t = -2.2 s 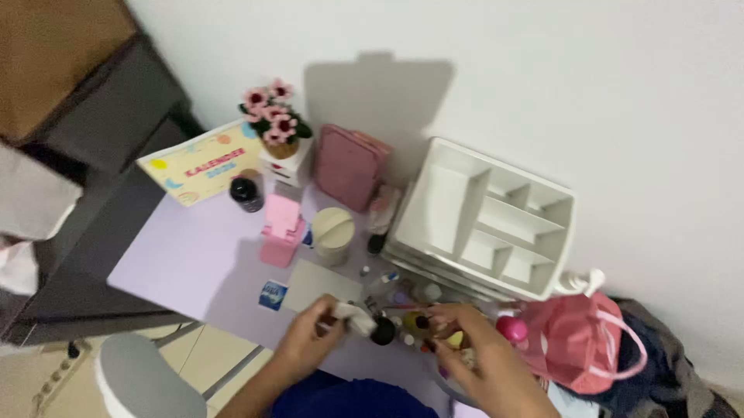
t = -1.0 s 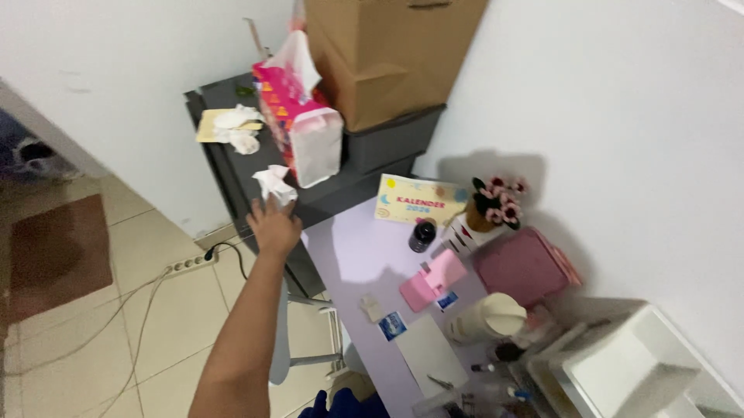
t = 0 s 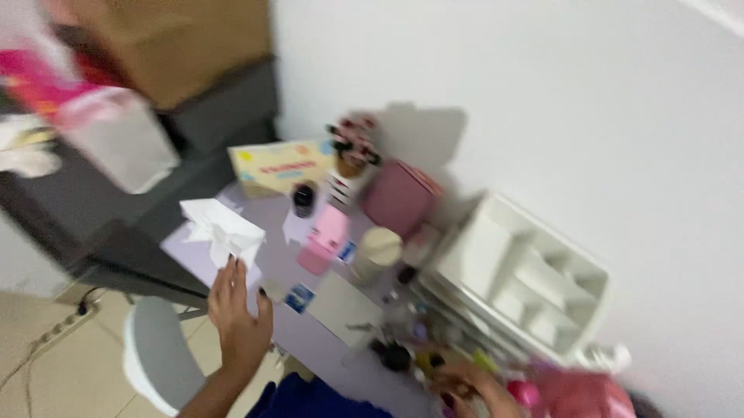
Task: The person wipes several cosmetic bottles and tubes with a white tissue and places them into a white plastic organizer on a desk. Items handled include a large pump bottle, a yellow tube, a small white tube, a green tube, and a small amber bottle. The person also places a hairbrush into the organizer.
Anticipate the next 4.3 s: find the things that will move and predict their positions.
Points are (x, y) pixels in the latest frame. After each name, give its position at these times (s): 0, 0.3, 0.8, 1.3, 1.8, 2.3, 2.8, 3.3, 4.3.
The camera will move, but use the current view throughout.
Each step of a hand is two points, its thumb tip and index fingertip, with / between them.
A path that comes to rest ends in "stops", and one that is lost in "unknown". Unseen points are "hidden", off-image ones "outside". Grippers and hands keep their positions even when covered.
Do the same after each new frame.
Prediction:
large white tissue: (223, 232) (437, 320) outside outside outside outside outside outside outside
left hand: (259, 296)/(240, 262) (373, 399)/(391, 377) (441, 393)/(459, 372) outside outside outside outside/(525, 417) outside/(520, 412) outside
right hand: (457, 389)/(441, 374) (439, 398)/(456, 329) outside outside outside outside outside outside outside

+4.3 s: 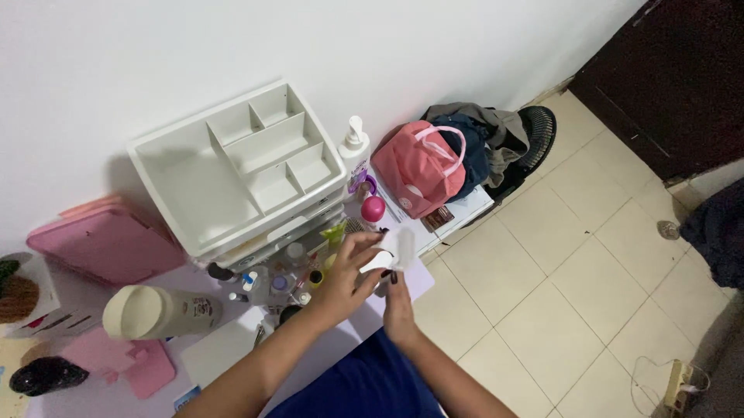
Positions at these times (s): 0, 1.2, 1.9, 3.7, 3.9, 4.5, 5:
large white tissue: (402, 248) (419, 229) hidden (357, 274) (368, 279) (390, 261) (381, 263)
large white Lovely pump bottle: (381, 272) (372, 270) (329, 266) (159, 102) (158, 103) (108, 89) (108, 89)
left hand: (384, 269)/(386, 254) (388, 220)/(388, 212) (301, 188)/(301, 191) (152, 35)/(119, 32) (152, 38)/(110, 30) (251, 300)/(247, 282) (334, 272)/(341, 248)
right hand: (391, 275)/(376, 271) (377, 271)/(393, 252) (354, 211)/(325, 242) (362, 257)/(356, 261) (372, 260)/(363, 263) (399, 251)/(390, 255) (389, 259)/(392, 246)

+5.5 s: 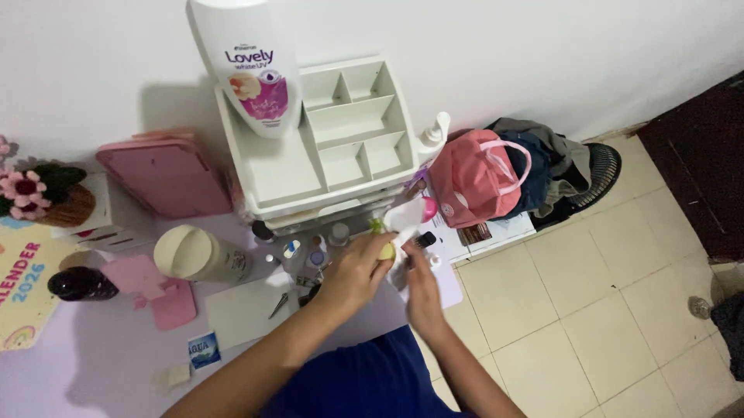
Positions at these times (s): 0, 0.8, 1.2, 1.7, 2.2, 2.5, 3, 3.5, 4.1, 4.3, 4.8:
large white tissue: (406, 232) (378, 300) (372, 281) (365, 284) (366, 282) (371, 278) (402, 278) (403, 272) (406, 275) (406, 272) (349, 312)
pale yellow bottle: (386, 250) (275, 192) (304, 130) (305, 133) (299, 125) (300, 121) (293, 117) stops
small clear-capped bottle with white-green label: (338, 233) (338, 233) (338, 233) (338, 233) (338, 233) (338, 233) (338, 233) (338, 233) (355, 259) (360, 268) (375, 290)
left hand: (390, 262)/(394, 235) (268, 193)/(232, 159) (307, 135)/(308, 105) (305, 128)/(312, 103) (259, 102)/(301, 98) (281, 95)/(300, 96) (302, 229)/(296, 210) (304, 276)/(297, 257) (348, 242)/(353, 232) (337, 243)/(350, 227) (365, 282)/(367, 259)
right hand: (413, 262)/(400, 241) (393, 278)/(392, 295) (392, 268)/(390, 286) (385, 269)/(382, 290) (389, 268)/(383, 285) (393, 265)/(384, 277) (427, 263)/(407, 258) (433, 255)/(414, 242) (440, 259)/(415, 262) (423, 269)/(421, 259) (383, 258)/(372, 260)

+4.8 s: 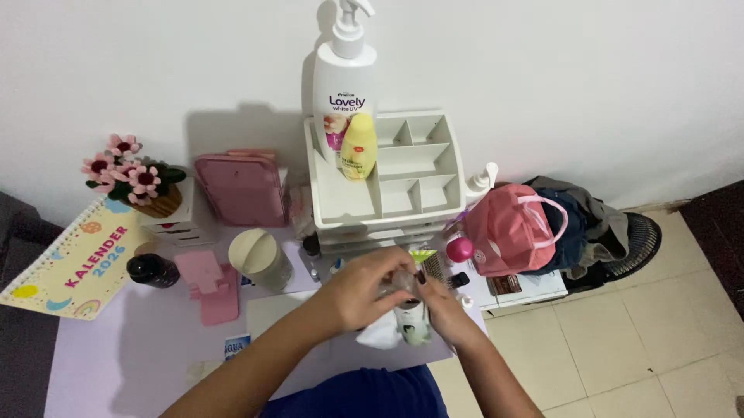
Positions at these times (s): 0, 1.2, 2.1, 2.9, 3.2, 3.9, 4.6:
large white tissue: (381, 331) (399, 308) (400, 309) (401, 306) (414, 306) (496, 338) (474, 322)
small clear-capped bottle with white-green label: (410, 311) (324, 157) stops
left hand: (409, 296)/(414, 274) (323, 158)/(318, 128) (338, 155)/(319, 113) (335, 228)/(332, 227) (381, 315)/(377, 320) (424, 330)/(423, 315) (391, 263)/(395, 257)
right hand: (420, 283)/(408, 284) (396, 309)/(396, 302) (408, 298)/(401, 287) (411, 296)/(404, 286) (431, 301)/(422, 297) (521, 323)/(501, 315) (505, 303)/(495, 298)

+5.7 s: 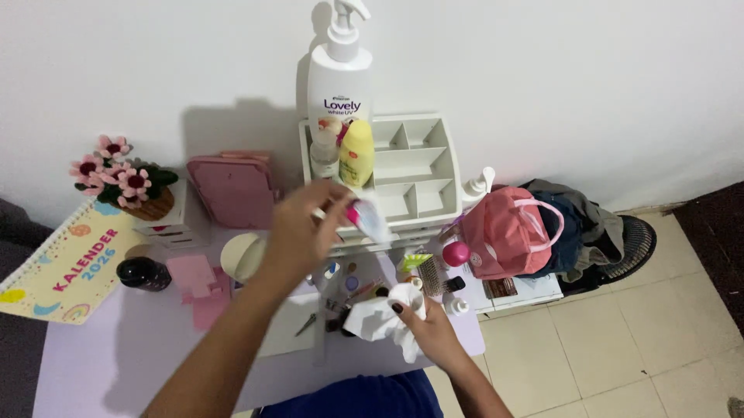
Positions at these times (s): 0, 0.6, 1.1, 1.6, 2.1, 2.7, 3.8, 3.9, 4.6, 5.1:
large white tissue: (386, 318) (418, 303) (449, 307) (451, 310) (401, 303) (386, 337) (425, 276) (415, 273) (416, 302) (429, 303)
small white tube with pink label: (365, 218) (365, 183) stops
amber-yellow bottle with black cap: hidden hidden hidden hidden (409, 289) (399, 303) (408, 297) (403, 298) (420, 315) (423, 343)
left hand: (348, 209)/(353, 203) (357, 177)/(362, 167) (388, 284)/(407, 271) (362, 295)/(383, 279) (397, 270)/(405, 252) (384, 281)/(383, 264) (399, 298)/(392, 291) (399, 297)/(390, 285) (405, 325)/(403, 299) (422, 366)/(420, 330)
right hand: (396, 305)/(396, 313) (436, 294)/(428, 289) (479, 299)/(458, 285) (483, 305)/(460, 293) (447, 272)/(423, 261) (425, 260)/(389, 275) (423, 301)/(412, 293) (425, 305)/(407, 299) (429, 315)/(416, 295) (457, 318)/(443, 292)

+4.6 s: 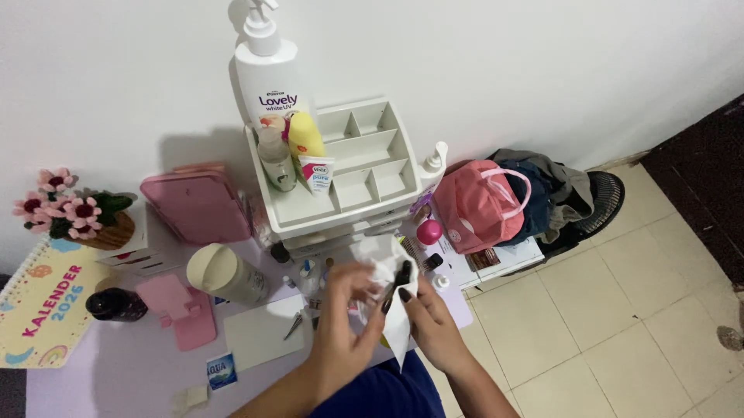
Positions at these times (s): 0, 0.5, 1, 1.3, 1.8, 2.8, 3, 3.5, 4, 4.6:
large white tissue: (388, 284) (401, 284) (395, 294) (386, 278) (405, 277) (396, 358) (407, 358) (409, 333) (415, 297) (453, 271)
amber-yellow bottle with black cap: (393, 296) (401, 323) (393, 322) (386, 312) (412, 342) (400, 335) (406, 338) (410, 320) (419, 319) (406, 307)
left hand: (376, 307)/(370, 282) (403, 346)/(396, 311) (390, 337)/(385, 312) (388, 330)/(376, 311) (402, 367)/(407, 343) (396, 293)/(395, 281) (407, 308)/(408, 289) (409, 299)/(405, 282) (419, 303)/(416, 293) (418, 285)/(395, 280)
right hand: (402, 295)/(387, 278) (429, 293)/(414, 271) (423, 303)/(411, 287) (412, 285)/(396, 270) (436, 283)/(411, 288) (411, 339)/(394, 321) (414, 343)/(397, 315) (422, 341)/(401, 326) (424, 344)/(409, 321) (465, 315)/(460, 299)

